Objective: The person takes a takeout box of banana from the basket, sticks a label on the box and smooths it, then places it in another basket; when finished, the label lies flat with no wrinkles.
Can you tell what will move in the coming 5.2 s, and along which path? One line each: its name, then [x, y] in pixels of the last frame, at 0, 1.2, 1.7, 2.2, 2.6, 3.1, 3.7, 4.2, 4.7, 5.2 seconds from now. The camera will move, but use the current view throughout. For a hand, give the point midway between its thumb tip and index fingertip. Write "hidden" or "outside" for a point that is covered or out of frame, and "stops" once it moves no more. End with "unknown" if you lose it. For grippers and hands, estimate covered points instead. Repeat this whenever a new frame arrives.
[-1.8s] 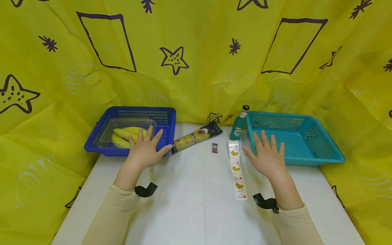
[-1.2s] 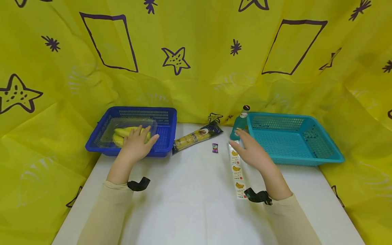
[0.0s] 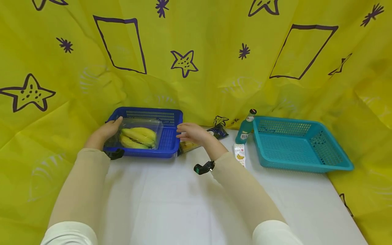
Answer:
clear plastic box of bananas: [140, 135] [144, 135] [144, 134] [144, 127] [150, 122] [170, 121] [197, 135] [207, 148] [211, 158] [213, 161]
right hand: [181, 126] [171, 120] [168, 122] [170, 116] [179, 113] [203, 115] [229, 125] [237, 136] [241, 144] [241, 148]

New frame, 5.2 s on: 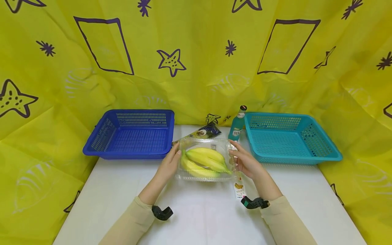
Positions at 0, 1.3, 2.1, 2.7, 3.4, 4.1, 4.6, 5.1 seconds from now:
left hand: [182, 146] [181, 148] [180, 148] [180, 148] [179, 148] [182, 146] [190, 150] [209, 161]
right hand: [232, 145] [227, 146] [233, 146] [237, 151] [236, 156] stops

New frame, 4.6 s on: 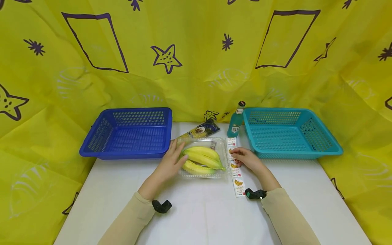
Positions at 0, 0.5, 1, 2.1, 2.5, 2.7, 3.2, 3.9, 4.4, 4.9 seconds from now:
left hand: [189, 149] [208, 159] [229, 176] [240, 199] stops

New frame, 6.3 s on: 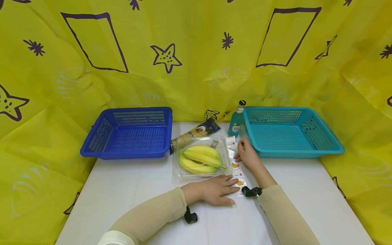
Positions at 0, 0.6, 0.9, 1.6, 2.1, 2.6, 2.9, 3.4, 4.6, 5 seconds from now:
white banana label sticker: [237, 146] [233, 146] [233, 147] [235, 152] [233, 152] stops

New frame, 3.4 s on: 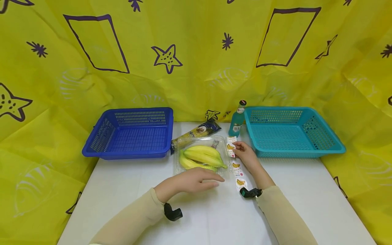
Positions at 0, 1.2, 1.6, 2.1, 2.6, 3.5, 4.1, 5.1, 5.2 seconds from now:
white banana label sticker: [231, 150] [231, 150] [232, 150] [233, 148] [231, 144] [212, 145] [205, 150] stops
left hand: [223, 182] [179, 145] stops
right hand: [236, 147] [236, 148] [237, 148] [239, 145] [237, 141] [218, 139] [210, 145] [209, 148] [208, 149]

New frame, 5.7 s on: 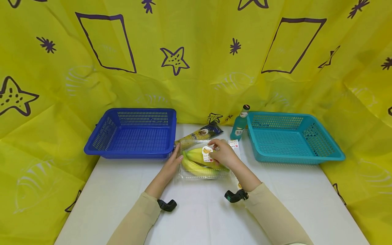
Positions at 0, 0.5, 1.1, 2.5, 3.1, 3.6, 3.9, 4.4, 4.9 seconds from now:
clear plastic box of bananas: [205, 160] [205, 160] [205, 160] [205, 160] [205, 160] [205, 160] [206, 158] [208, 157] [216, 152]
white banana label sticker: [208, 154] [208, 154] [207, 154] [207, 154] [208, 154] [208, 153] [208, 153] [211, 150] [218, 146]
left hand: [183, 149] [184, 149] [183, 148] [183, 149] [184, 149] [183, 148] [184, 148] [186, 147] [190, 143]
right hand: [211, 151] [212, 150] [227, 141] [232, 149] [231, 150] [232, 151] [232, 151] [235, 148] [244, 142]

